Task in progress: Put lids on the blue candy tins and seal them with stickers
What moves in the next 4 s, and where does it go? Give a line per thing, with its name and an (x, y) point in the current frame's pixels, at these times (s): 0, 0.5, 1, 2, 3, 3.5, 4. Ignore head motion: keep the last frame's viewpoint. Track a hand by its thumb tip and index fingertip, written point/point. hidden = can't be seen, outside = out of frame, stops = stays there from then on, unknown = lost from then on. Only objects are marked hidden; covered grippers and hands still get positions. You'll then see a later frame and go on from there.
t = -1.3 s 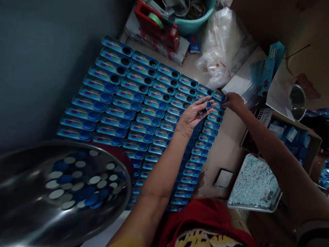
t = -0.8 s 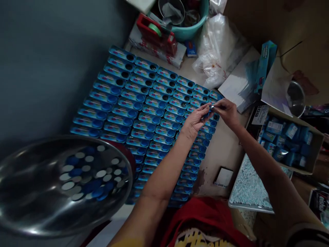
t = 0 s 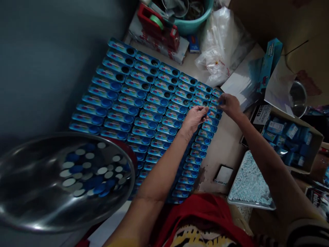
handful of round blue lids: (203, 115) (201, 118) (196, 119) (190, 101) hidden hidden hidden
left hand: (211, 105)/(207, 110) (205, 104)/(206, 110) (187, 97)/(202, 106) (177, 78)/(196, 83) (17, 185)/(11, 180) (118, 179)/(93, 163) (75, 163)/(71, 160)
right hand: (217, 108)/(216, 103) (221, 114)/(219, 113) (214, 111)/(214, 107) (201, 80)/(210, 81) (209, 92)/(214, 93) (205, 88)/(214, 90) (205, 92)/(213, 92)

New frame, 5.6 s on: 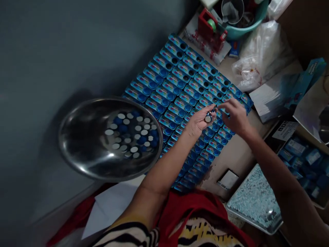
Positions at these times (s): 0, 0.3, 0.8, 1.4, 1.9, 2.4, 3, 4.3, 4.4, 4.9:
handful of round blue lids: (210, 117) (214, 121) (210, 114) (209, 122) (208, 119) (206, 109) (208, 105) (208, 113) (209, 115) (203, 108)
left hand: (214, 107)/(215, 106) (219, 113)/(218, 112) (210, 107)/(218, 102) (208, 103)/(219, 103) (208, 103)/(216, 105) (201, 97)/(210, 93) (202, 94)/(211, 90) (202, 100)/(210, 97) (205, 102)/(213, 99) (196, 95)/(205, 91)
right hand: (222, 111)/(216, 108) (212, 127)/(208, 127) (227, 110)/(229, 107) (208, 115)/(209, 116) (211, 115)/(208, 114) (231, 82)/(229, 79) (221, 78)/(225, 80) (213, 107)/(210, 107) (215, 110)/(212, 110) (218, 92)/(222, 91)

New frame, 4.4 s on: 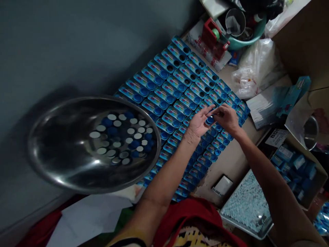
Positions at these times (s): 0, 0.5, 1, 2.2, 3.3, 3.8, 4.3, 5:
handful of round blue lids: (210, 120) (204, 113) (204, 121) (205, 114) (199, 103) hidden hidden hidden
left hand: (206, 107)/(214, 104) (198, 99)/(207, 96) (200, 108)/(208, 105) (203, 108)/(206, 102) (194, 94)/(201, 89) (194, 112)/(195, 109) (199, 150)/(200, 148) (164, 200)/(166, 195)
right hand: (216, 115)/(213, 115) (219, 98)/(223, 97) (207, 119)/(204, 121) (205, 119)/(207, 116) (203, 90)/(201, 89) (214, 80)/(213, 80) (210, 74)/(213, 78) (221, 150)/(218, 149)

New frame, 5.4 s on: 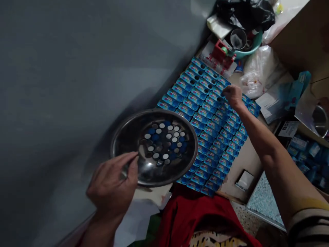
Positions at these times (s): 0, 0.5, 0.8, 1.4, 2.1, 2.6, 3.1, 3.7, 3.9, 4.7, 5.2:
handful of round blue lids: hidden hidden hidden hidden (168, 138) (168, 133) (184, 93) (195, 75) (196, 73) (196, 67) (193, 75)
left hand: (137, 158)/(139, 151) (159, 151)/(145, 135) (162, 162)/(151, 139) (167, 141)/(171, 137) (164, 125)/(170, 123) (160, 123)/(163, 120) (175, 81)/(178, 75) (189, 60)/(196, 56) (191, 59)/(197, 56) (194, 54)/(198, 54) (193, 59)/(200, 62)
right hand: (226, 93)/(224, 91) (225, 85)/(229, 88) (190, 127)/(188, 122) (171, 150)/(172, 142) (167, 139)/(162, 134) (167, 143)/(162, 138) (218, 105)/(217, 99) (220, 100)/(221, 98) (220, 99)/(221, 94) (219, 74)/(217, 73) (215, 75)/(216, 72)

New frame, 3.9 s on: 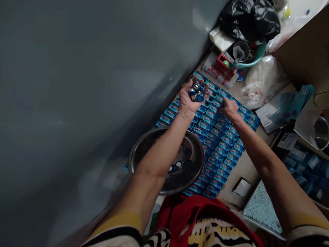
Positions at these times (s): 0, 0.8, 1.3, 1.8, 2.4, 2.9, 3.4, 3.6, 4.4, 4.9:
handful of round blue lids: (196, 92) (196, 84) (194, 91) (195, 94) (197, 94) (200, 89) (200, 95) (192, 96) (185, 96) (181, 96)
left hand: (191, 80)/(197, 76) (194, 73)/(199, 72) (194, 77)/(201, 78) (199, 85)/(202, 84) (200, 85)/(201, 84) (205, 78)/(205, 77) (203, 86)/(203, 84) (195, 88)/(197, 88) (191, 86)/(190, 84) (186, 86)/(185, 86)
right hand: (220, 112)/(221, 106) (220, 88)/(217, 86) (216, 88)/(217, 85) (199, 94)/(199, 95) (203, 91)/(199, 88) (205, 82)/(205, 82) (209, 86)/(204, 84) (210, 80)/(206, 77) (192, 86)/(192, 84) (204, 83)/(202, 82)

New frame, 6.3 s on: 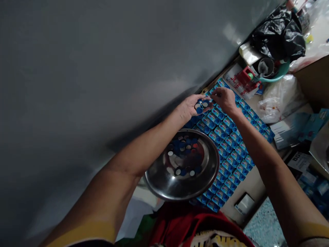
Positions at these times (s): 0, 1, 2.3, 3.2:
handful of round blue lids: (202, 106) (199, 104) (208, 103) (213, 103)
left hand: (206, 98)/(209, 97) (201, 93)/(206, 92) (210, 93)/(212, 91) (214, 94)/(215, 91)
right hand: (212, 98)/(211, 97) (221, 106)/(221, 103) (233, 102)/(234, 99) (228, 103)/(232, 98)

